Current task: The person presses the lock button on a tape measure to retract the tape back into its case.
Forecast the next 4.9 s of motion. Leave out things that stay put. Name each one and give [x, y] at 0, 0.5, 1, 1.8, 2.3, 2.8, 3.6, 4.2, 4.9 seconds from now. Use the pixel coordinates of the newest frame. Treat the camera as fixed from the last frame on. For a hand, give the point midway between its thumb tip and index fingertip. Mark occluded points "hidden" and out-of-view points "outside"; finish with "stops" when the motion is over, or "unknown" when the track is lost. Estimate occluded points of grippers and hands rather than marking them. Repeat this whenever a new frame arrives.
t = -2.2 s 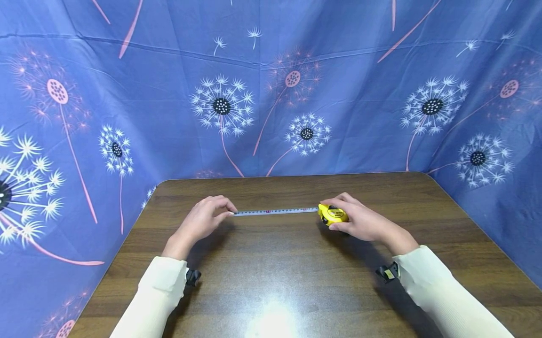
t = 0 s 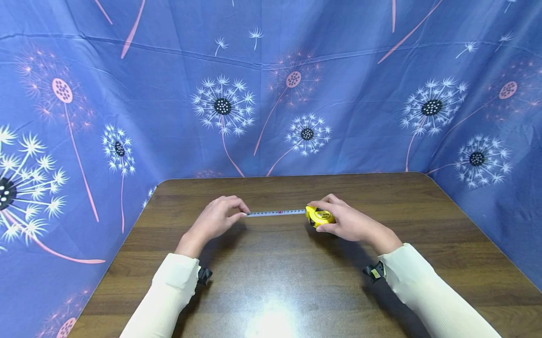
yellow tape measure: [319, 217] [318, 218] [317, 218] [313, 218] [310, 219] [309, 219] [306, 219] [303, 220] [299, 221]
left hand: [251, 216] [254, 216] [256, 217] [261, 217] [265, 218] [268, 217] [272, 216] [276, 217] [280, 216]
right hand: [318, 217] [317, 218] [315, 219] [311, 220] [309, 220] [307, 220] [304, 220] [300, 221] [296, 222]

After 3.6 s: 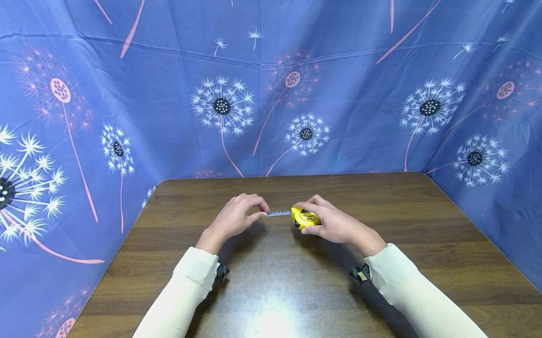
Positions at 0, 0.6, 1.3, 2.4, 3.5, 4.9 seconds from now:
yellow tape measure: [305, 219] [302, 220] [298, 221] [294, 219] [293, 219] [337, 225]
left hand: [271, 216] [275, 216] [279, 216] [278, 213] [277, 210] [257, 217]
right hand: [303, 220] [299, 221] [295, 222] [291, 219] [291, 220] [337, 227]

